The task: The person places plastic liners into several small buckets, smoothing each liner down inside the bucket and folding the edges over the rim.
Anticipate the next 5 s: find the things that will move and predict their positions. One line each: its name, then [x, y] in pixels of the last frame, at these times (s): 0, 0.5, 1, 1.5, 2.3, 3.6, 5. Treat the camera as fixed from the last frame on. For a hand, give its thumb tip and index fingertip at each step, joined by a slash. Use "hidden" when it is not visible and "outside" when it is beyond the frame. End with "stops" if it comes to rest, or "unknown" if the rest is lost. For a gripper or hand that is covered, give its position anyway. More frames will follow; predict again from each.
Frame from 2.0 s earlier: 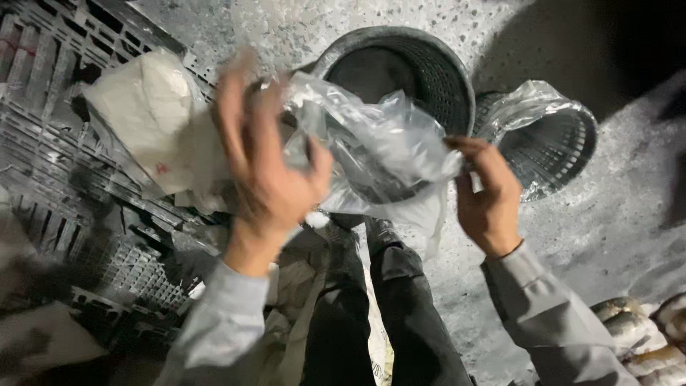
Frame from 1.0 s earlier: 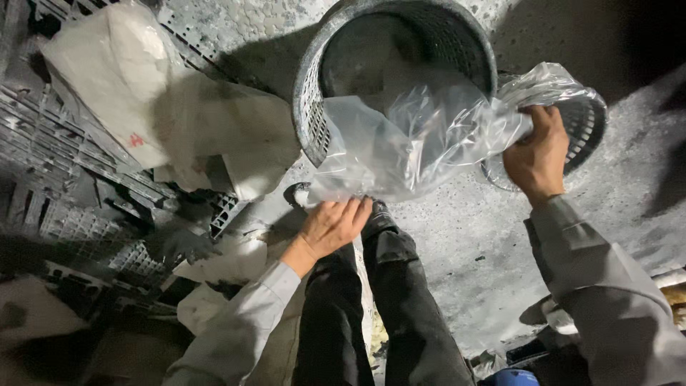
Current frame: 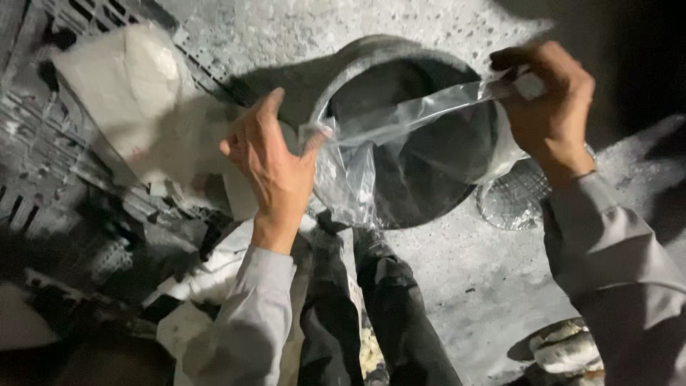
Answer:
gray mesh basket: [404, 134] [404, 134] [404, 134] [404, 134] [404, 134] [404, 134] [406, 149]
clear plastic liner: [402, 145] [402, 144] [415, 146] [403, 139] [400, 142] [403, 129] [392, 137]
left hand: [321, 134]/[278, 98] [333, 117]/[310, 80] [359, 120]/[353, 91] [320, 90]/[303, 77] [295, 139]/[281, 115] [416, 190]/[398, 165] [329, 191]/[314, 193]
right hand: [496, 84]/[497, 62] [470, 71]/[484, 54] [499, 77]/[506, 54] [470, 49]/[472, 48] [460, 52]/[467, 47] [493, 120]/[506, 109] [479, 115]/[505, 103]

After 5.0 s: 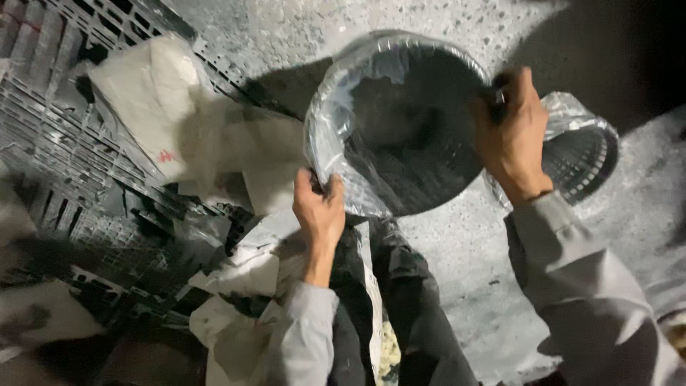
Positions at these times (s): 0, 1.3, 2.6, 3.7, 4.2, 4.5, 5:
gray mesh basket: [399, 125] [559, 160] hidden [547, 152] stops
clear plastic liner: [394, 125] [557, 149] hidden [546, 143] stops
clear plastic liner: hidden hidden [279, 182] [249, 228] [393, 246] [424, 164] [410, 125]
left hand: [337, 179]/[322, 182] [509, 181]/[507, 156] [259, 191]/[258, 188] [247, 271]/[212, 272] [423, 383]/[427, 352] [447, 286]/[443, 267] [374, 169]/[384, 163]
right hand: [476, 97]/[501, 84] [596, 196]/[596, 197] [348, 243]/[352, 232] [326, 242]/[323, 233] [468, 284]/[482, 243] [507, 248]/[526, 201] [493, 151]/[517, 121]

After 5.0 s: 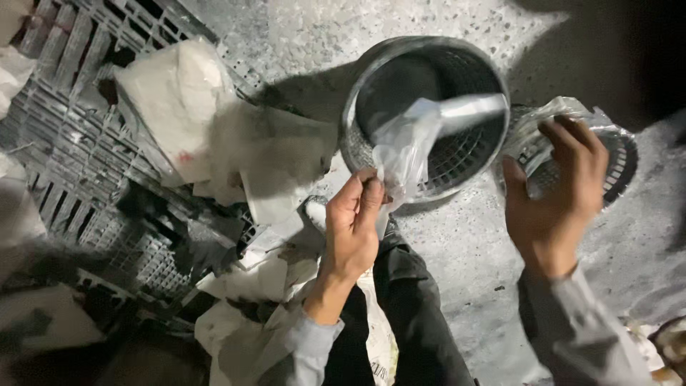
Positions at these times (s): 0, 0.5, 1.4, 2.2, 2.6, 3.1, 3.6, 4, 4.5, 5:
clear plastic liner: [418, 139] [423, 140] [421, 168] [398, 147] [434, 140] [429, 164] [422, 153] [420, 155] [420, 154] [414, 151]
left hand: [379, 186]/[389, 179] [411, 199]/[419, 197] [315, 106]/[304, 115] [347, 154]/[331, 127] [371, 202]/[379, 186] [358, 223]/[370, 204] [335, 188]/[333, 179] [342, 165]/[315, 142] [371, 130]/[356, 113] [352, 101]/[340, 112]
right hand: [506, 168]/[535, 137] [459, 194]/[454, 191] [495, 232]/[516, 222] [471, 166]/[464, 154] [539, 134]/[527, 128] [525, 156]/[523, 149] [529, 135]/[515, 136] [475, 157]/[474, 148] [482, 95]/[484, 77] [462, 86]/[469, 84]

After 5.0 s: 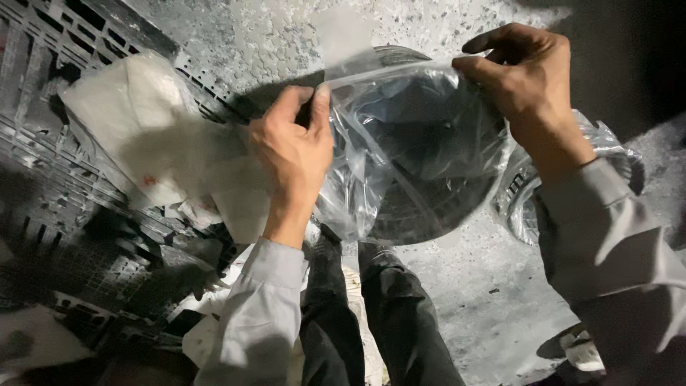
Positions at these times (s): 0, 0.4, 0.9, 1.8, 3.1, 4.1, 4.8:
gray mesh basket: [413, 152] [413, 152] [413, 152] [413, 152] [401, 178] [347, 282] [522, 354]
clear plastic liner: [405, 145] [407, 148] [406, 128] [387, 131] [398, 174] [336, 308] [522, 354]
left hand: [326, 91]/[313, 104] [302, 142]/[295, 119] [297, 173]/[291, 171] [417, 107]/[385, 97] [314, 208]/[292, 197] [392, 270]/[372, 248] [498, 374]/[497, 329]
right hand: [460, 61]/[469, 57] [485, 73]/[489, 57] [511, 90]/[515, 84] [509, 148]/[511, 129] [478, 193]/[504, 194] [422, 369]/[445, 372] outside

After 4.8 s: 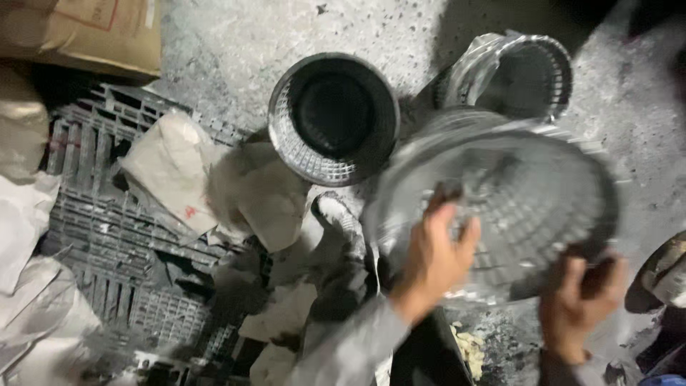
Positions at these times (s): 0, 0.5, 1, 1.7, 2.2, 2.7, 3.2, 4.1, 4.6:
gray mesh basket: [495, 204] [588, 97] [523, 86] stops
clear plastic liner: [495, 204] [598, 100] [520, 77] stops
clear plastic liner: hidden hidden hidden [280, 210] [247, 224] [208, 244] [247, 247] [308, 128] [329, 125]
left hand: [470, 218]/[461, 187] [390, 256]/[386, 238] [292, 232]/[286, 227] [282, 218]/[280, 219] [256, 239]/[225, 242] [201, 268]/[201, 262] [281, 281]/[286, 279] [323, 174]/[323, 168] [311, 157]/[298, 151]
right hand: [574, 255]/[578, 261] [615, 167]/[618, 168] [535, 170]/[540, 146] [426, 245]/[431, 240] [354, 245]/[359, 230] [291, 244]/[287, 227] [273, 268]/[262, 251] [362, 131]/[356, 107] [365, 136]/[376, 132]

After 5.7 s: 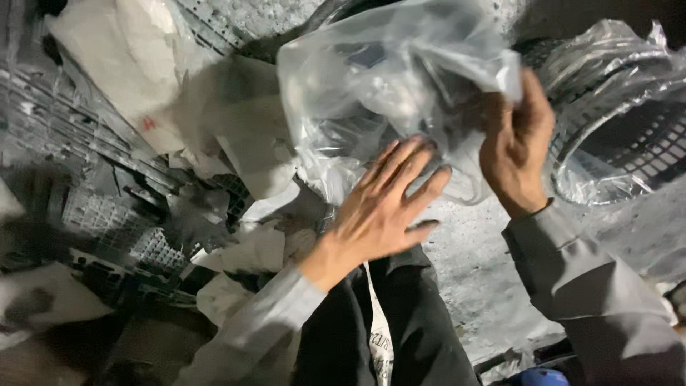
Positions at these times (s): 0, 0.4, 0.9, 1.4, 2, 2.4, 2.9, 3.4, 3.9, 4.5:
clear plastic liner: [391, 96] [443, 104] [435, 102] [395, 104] [370, 90] [375, 90] [385, 90] [378, 91] [366, 98] [375, 78]
left hand: [433, 222]/[439, 173] [388, 209]/[395, 195] [317, 183]/[324, 180] [345, 152]/[303, 144] [269, 55]/[253, 64] [274, 63]/[266, 66] [297, 153]/[282, 134] [414, 85]/[352, 76] [386, 85]/[358, 60] [326, 144]/[299, 132]
right hand: [502, 90]/[491, 71] [563, 65]/[594, 42] [553, 50]/[552, 41] [484, 92]/[473, 80] outside outside [483, 41]/[481, 31] [480, 93]/[476, 68] [486, 102]/[480, 62] [461, 74]/[486, 66]

